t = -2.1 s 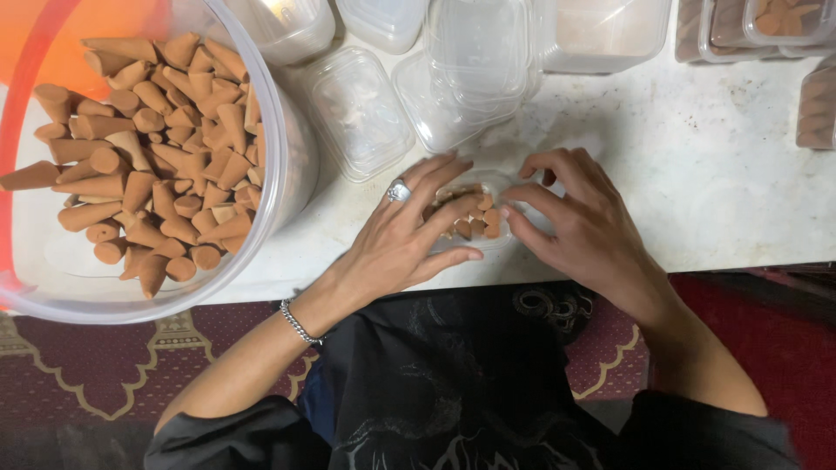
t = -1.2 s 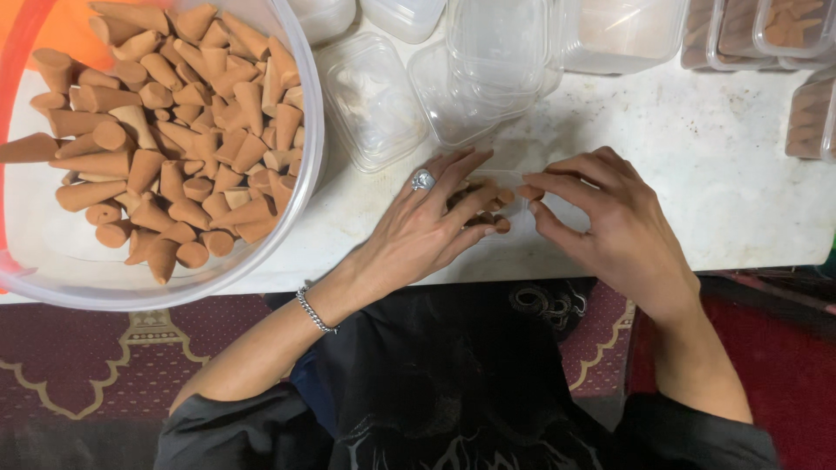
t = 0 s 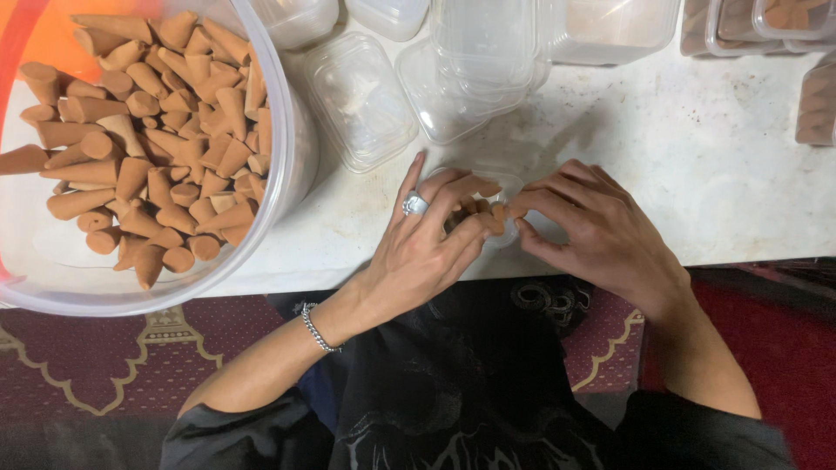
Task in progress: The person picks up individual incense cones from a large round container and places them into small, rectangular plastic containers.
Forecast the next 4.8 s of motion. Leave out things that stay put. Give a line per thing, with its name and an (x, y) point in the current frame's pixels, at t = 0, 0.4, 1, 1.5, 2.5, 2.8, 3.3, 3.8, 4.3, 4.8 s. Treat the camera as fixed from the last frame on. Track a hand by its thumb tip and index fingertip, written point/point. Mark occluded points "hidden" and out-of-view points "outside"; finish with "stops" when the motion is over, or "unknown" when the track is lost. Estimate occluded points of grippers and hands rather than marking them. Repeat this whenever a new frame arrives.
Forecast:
left hand: (490, 226)/(493, 219) (497, 265)/(495, 229) (490, 265)/(492, 242) (485, 223)/(488, 212) (485, 240)/(484, 234) (484, 228)/(484, 218) (498, 217)/(488, 213) (501, 223)/(490, 216) (513, 224)/(494, 213) (502, 226)/(491, 220)
right hand: (521, 218)/(513, 214) (521, 223)/(516, 205) (511, 231)/(520, 215) (547, 191)/(522, 201) (501, 221)/(504, 215) (505, 217)/(498, 215) (513, 221)/(522, 221) (513, 227)/(527, 226) (528, 216)/(536, 231) (571, 199)/(522, 194)

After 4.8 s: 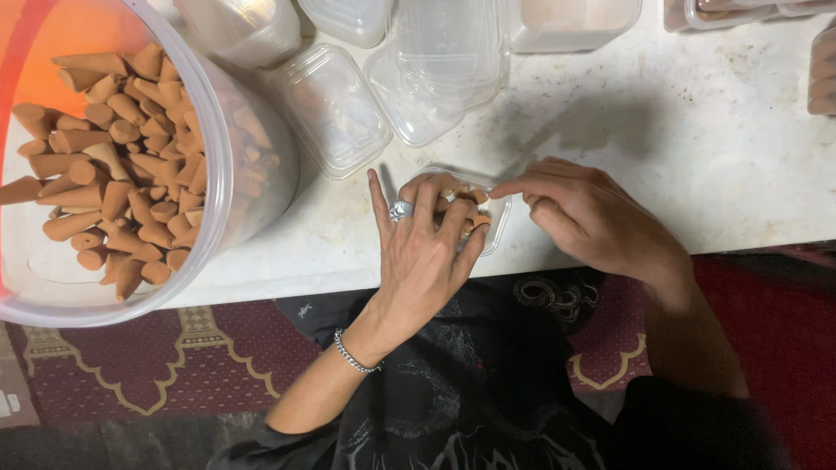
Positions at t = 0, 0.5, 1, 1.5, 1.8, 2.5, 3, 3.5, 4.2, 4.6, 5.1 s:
left hand: (479, 226)/(468, 220) (481, 226)/(467, 220) (481, 226)/(468, 219) (482, 227)/(468, 219) (481, 227)/(469, 219) (483, 228)/(471, 219) (421, 229)/(427, 228) (447, 259)/(432, 174) (447, 245)/(422, 181) (450, 239)/(429, 175) (448, 228)/(414, 183)
right hand: (538, 195)/(492, 194) (532, 202)/(493, 198) (502, 215)/(500, 205) (491, 214)/(493, 218) (493, 213)/(499, 223) (502, 208)/(506, 215) (491, 221)/(485, 210) (462, 232)/(461, 231) (459, 219)/(453, 208) (506, 197)/(488, 185) (473, 211)/(468, 195)

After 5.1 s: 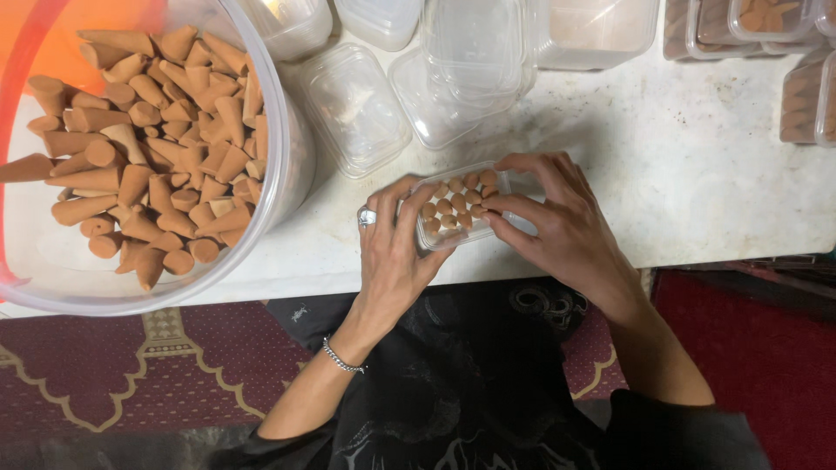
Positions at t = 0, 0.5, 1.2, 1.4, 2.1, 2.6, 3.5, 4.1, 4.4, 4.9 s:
brown incense cone: hidden hidden hidden hidden hidden hidden hidden (164, 99) (286, 111) (466, 195)
left hand: (465, 231)/(436, 185) (465, 233)/(436, 187) (470, 249)/(431, 185) (455, 297)/(429, 244) (84, 328)/(22, 314) outside (46, 185)/(43, 215) (107, 188)/(108, 217) (130, 172)/(117, 209) (137, 188)/(107, 165)
right hand: (490, 215)/(488, 200) (489, 227)/(486, 213) (514, 214)/(503, 199) (524, 185)/(512, 172) (274, 132)/(279, 132) (198, 108)/(221, 86) (224, 176)/(219, 164) (171, 118)/(143, 81) (264, 129)/(270, 107) (466, 210)/(467, 195)

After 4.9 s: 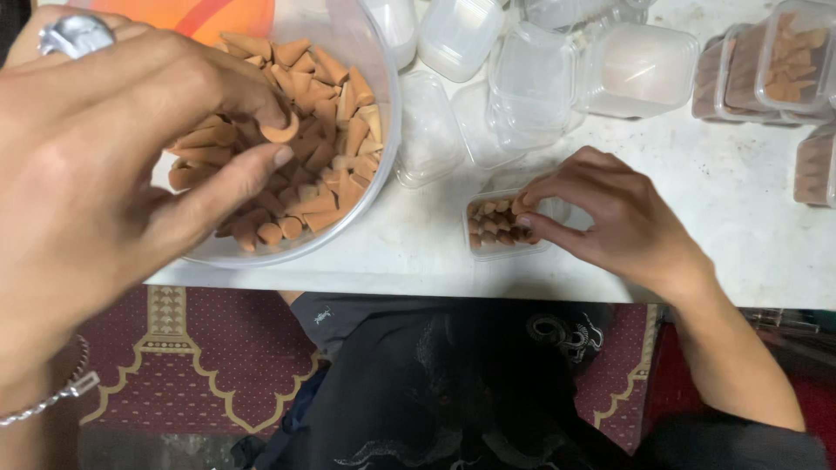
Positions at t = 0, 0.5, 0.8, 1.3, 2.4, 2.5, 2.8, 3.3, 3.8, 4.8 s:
brown incense cone: (278, 125) (500, 281) (502, 264) (516, 229) stops
left hand: (291, 154)/(278, 131) (512, 285)/(502, 279) (510, 264)/(502, 260) (525, 234)/(521, 235) (513, 244)/(514, 232) (508, 246)/(512, 234) (483, 285)/(485, 281) (268, 295)/(256, 281) (121, 159)/(112, 153) (119, 58)/(100, 75)
right hand: (523, 220)/(525, 207) (516, 217)/(519, 214) (509, 220)/(511, 212) (578, 206)/(551, 209) (575, 219)/(547, 224) (571, 223)/(542, 226) (546, 244)/(528, 242) (538, 159)/(516, 171) (293, 75)/(258, 63) (272, 88)/(296, 93)

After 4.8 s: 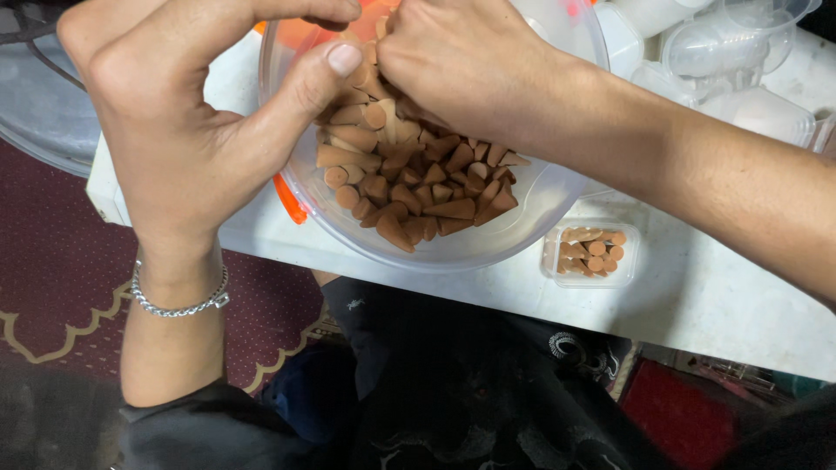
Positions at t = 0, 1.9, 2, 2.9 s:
brown incense cone: hidden (319, 69) (321, 69) (472, 237)
left hand: (356, 16)/(329, 29) (350, 78)/(298, 50) (352, 79)/(302, 50) (490, 229)/(477, 223)
right hand: (410, 68)/(433, 78) (391, 71)/(403, 57) (379, 73)/(403, 65) unknown

